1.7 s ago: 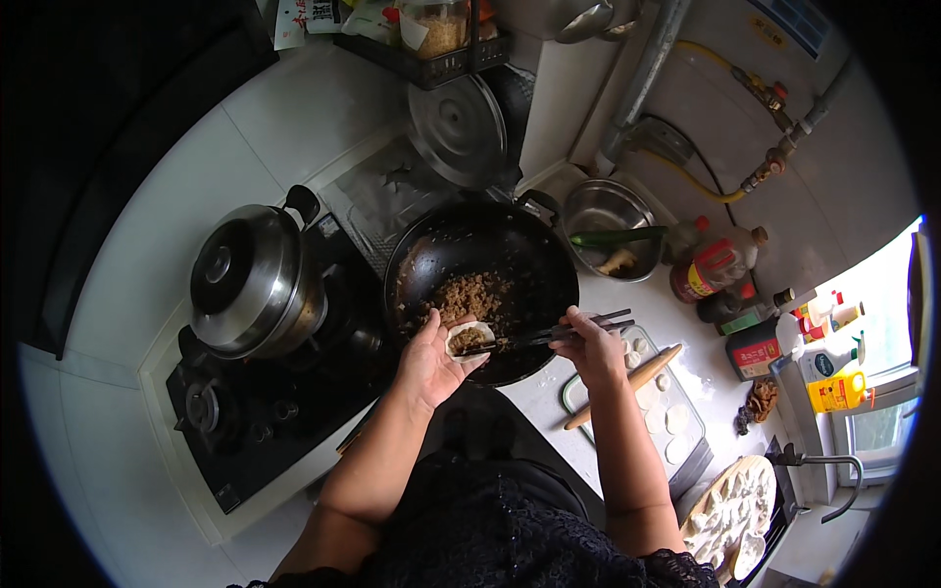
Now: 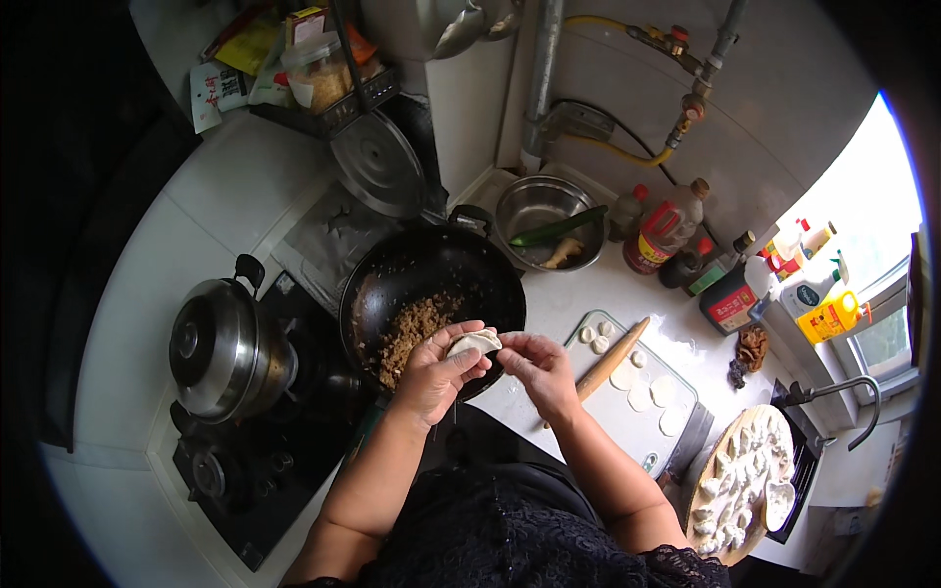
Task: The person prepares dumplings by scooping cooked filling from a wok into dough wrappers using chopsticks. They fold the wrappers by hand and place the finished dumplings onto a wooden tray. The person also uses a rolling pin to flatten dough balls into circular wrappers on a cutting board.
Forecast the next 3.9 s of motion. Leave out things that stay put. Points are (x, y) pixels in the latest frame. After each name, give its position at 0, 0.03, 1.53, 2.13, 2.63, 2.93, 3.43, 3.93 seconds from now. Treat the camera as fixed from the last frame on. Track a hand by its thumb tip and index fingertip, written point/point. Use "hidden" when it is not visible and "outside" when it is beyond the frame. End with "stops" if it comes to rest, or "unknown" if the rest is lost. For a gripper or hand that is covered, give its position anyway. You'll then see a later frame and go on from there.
dumpling wrapper with filling: (475, 344) (475, 344) (497, 359) (469, 362) (470, 363) (475, 364) (488, 348) (498, 352)
left hand: (475, 349)/(479, 325) (474, 349)/(479, 324) (501, 359)/(505, 344) (495, 373)/(483, 328) (496, 376)/(487, 325) (499, 381)/(491, 331) (500, 364)/(492, 340) (508, 368)/(505, 344)
right hand: (507, 346)/(501, 338) (504, 350)/(498, 340) (514, 360)/(516, 353) (492, 366)/(492, 354) (492, 364)/(491, 354) (497, 365)/(495, 355) (505, 355)/(507, 340) (512, 357)/(515, 344)

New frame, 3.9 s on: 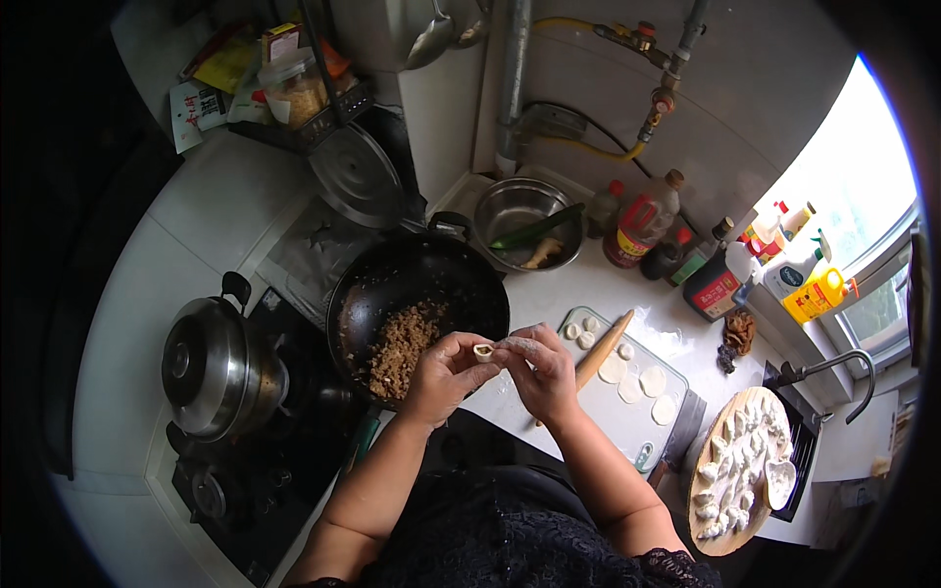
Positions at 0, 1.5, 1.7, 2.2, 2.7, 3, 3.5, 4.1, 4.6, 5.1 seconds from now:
dumpling wrapper with filling: (484, 353) (493, 360) (491, 362) (511, 383) (580, 432) (624, 450) (698, 476) (724, 486) (712, 476) (715, 496)
left hand: (495, 367)/(491, 345) (499, 367)/(495, 352) (498, 371)/(493, 357) (513, 382)/(515, 370) (579, 409)/(591, 410) (626, 427)/(633, 427) (696, 464)/(697, 460) (720, 478)/(721, 472) (712, 479)/(713, 464) (717, 490)/(718, 480)
right hand: (498, 356)/(500, 344) (502, 359)/(507, 348) (501, 362)/(506, 351) (537, 363)/(527, 360) (593, 416)/(594, 414) (636, 435)/(638, 433) (704, 471)/(704, 469) (725, 488)/(724, 486) (716, 485)/(716, 484) (707, 498)/(713, 482)

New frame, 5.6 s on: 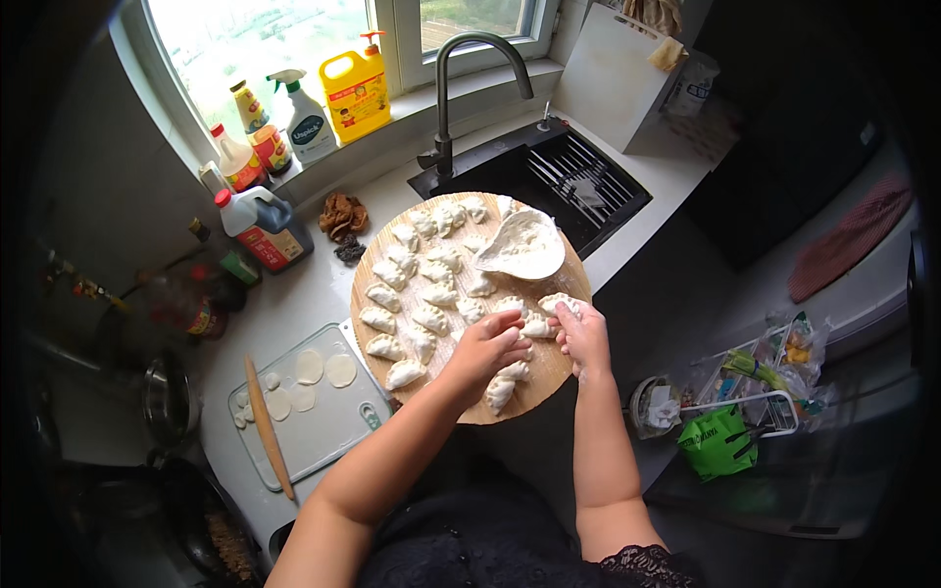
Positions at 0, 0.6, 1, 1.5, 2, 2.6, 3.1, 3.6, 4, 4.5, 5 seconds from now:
pair of dark chopsticks: (244, 559) (244, 559) (244, 559) (244, 559) (244, 559) (244, 559) (244, 559) (244, 559) (244, 559) (244, 566) (197, 525)
round dough wrapper: (301, 397) (301, 397) (306, 393) (325, 412) (305, 437) (216, 494) (203, 517) (221, 542) (219, 563) (225, 565) (229, 569)
left hand: (515, 329)/(516, 316) (493, 322)/(493, 307) (308, 392)/(302, 384) (320, 409)/(316, 403) (294, 428)/(282, 419) (193, 484)/(207, 471) (192, 519)/(195, 502) (212, 544)/(215, 529) (212, 570)/(211, 558) (217, 570)/(216, 559) (220, 574)/(219, 563)
right hand: (556, 304)/(551, 306) (509, 311)/(513, 296) (341, 425)/(340, 415) (351, 425)/(353, 421) (307, 430)/(303, 415) (207, 477)/(214, 476) (193, 498)/(204, 504) (204, 531)/(217, 533) (228, 527)/(219, 527) (260, 563)/(245, 561) (206, 532)/(207, 520)

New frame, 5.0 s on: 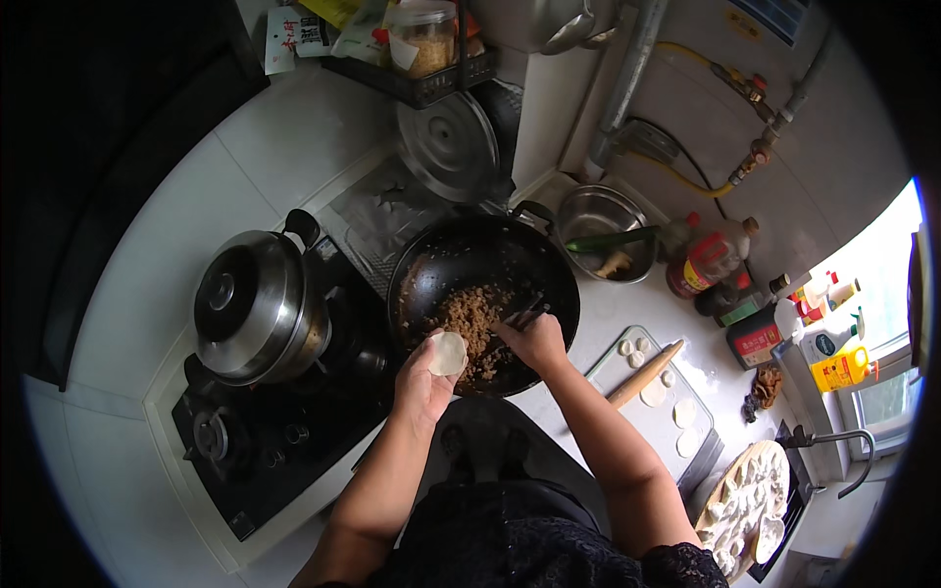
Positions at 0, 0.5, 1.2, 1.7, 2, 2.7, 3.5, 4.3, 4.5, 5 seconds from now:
pair of dark chopsticks: (518, 319) (522, 320) (539, 327) (559, 342) (566, 342) (579, 322) (549, 319) (551, 350) (557, 346) (557, 313)
round dough wrapper: (447, 354) (441, 356) (433, 351) (474, 346) (484, 349) (448, 351) (452, 358) (470, 356) (470, 355) (454, 360)
left hand: (428, 338)/(439, 330) (424, 342)/(435, 333) (416, 337)/(426, 330) (446, 330)/(470, 324) (458, 330)/(482, 325) (427, 335)/(449, 330) (428, 341)/(450, 337) (445, 336)/(468, 334) (445, 334)/(471, 333) (428, 342)/(454, 339)
right hand: (498, 323)/(511, 320) (508, 313)/(514, 315) (541, 309)/(539, 318) (569, 323)/(561, 331) (580, 324)/(573, 333) (572, 304)/(567, 313) (542, 301)/(541, 308) (563, 331)/(557, 341) (571, 325)/(562, 336) (552, 297)/(553, 306)

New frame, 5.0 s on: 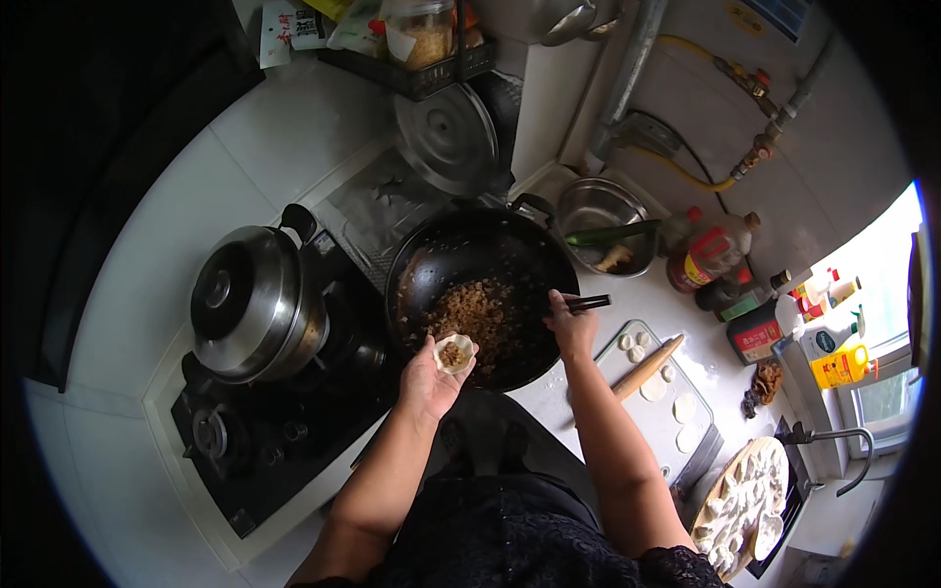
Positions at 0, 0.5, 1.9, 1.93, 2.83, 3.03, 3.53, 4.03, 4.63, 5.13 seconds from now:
pair of dark chopsticks: (559, 307) (551, 307) (543, 299) (545, 299) (560, 334) (555, 335) (546, 331) (553, 326) (504, 398) (512, 427)
round dough wrapper: (454, 354) (449, 353) (451, 357) (452, 356) (476, 346) (475, 353) (465, 355) (457, 354) (477, 352) (522, 370)
left hand: (428, 336)/(454, 333) (424, 334)/(450, 331) (421, 338)/(450, 336) (421, 337)/(451, 335) (445, 322)/(479, 324) (444, 327)/(478, 332) (435, 327)/(470, 333) (420, 327)/(459, 332) (441, 320)/(483, 330) (503, 332)/(540, 348)
right hand: (554, 291)/(554, 300) (553, 289)/(552, 298) (539, 282)/(542, 291) (541, 283)/(542, 291) (580, 309)/(571, 323) (576, 308)/(568, 324) (564, 305)/(554, 321) (563, 301)/(554, 317) (506, 402)/(499, 374) (536, 387)/(536, 374)

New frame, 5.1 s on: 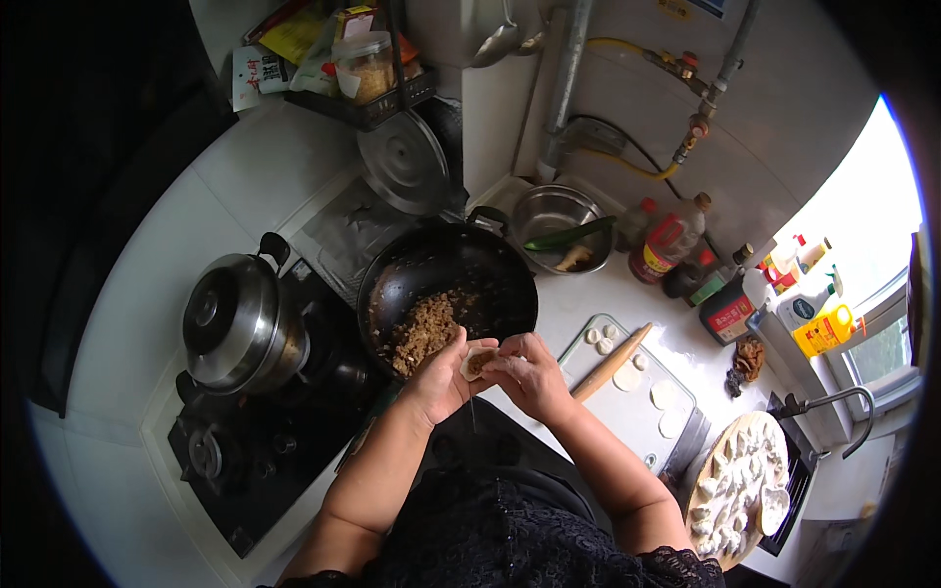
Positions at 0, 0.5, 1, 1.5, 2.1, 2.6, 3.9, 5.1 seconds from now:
round dough wrapper: (479, 363) (500, 363) (516, 361) (513, 362) (507, 362) (502, 361) (512, 365) (515, 366)
left hand: (457, 329)/(495, 342) (502, 366)/(510, 349) (518, 363)/(528, 346) (514, 363)/(524, 347) (512, 363)/(521, 346) (519, 371)/(515, 330) (526, 379)/(514, 329) (523, 378)/(512, 346)
right hand: (494, 377)/(491, 364) (535, 350)/(533, 346) (533, 368)/(530, 361) (532, 371)/(529, 354) (525, 364)/(528, 357) (524, 364)/(528, 355) (528, 368)/(529, 356) (530, 369)/(533, 354)

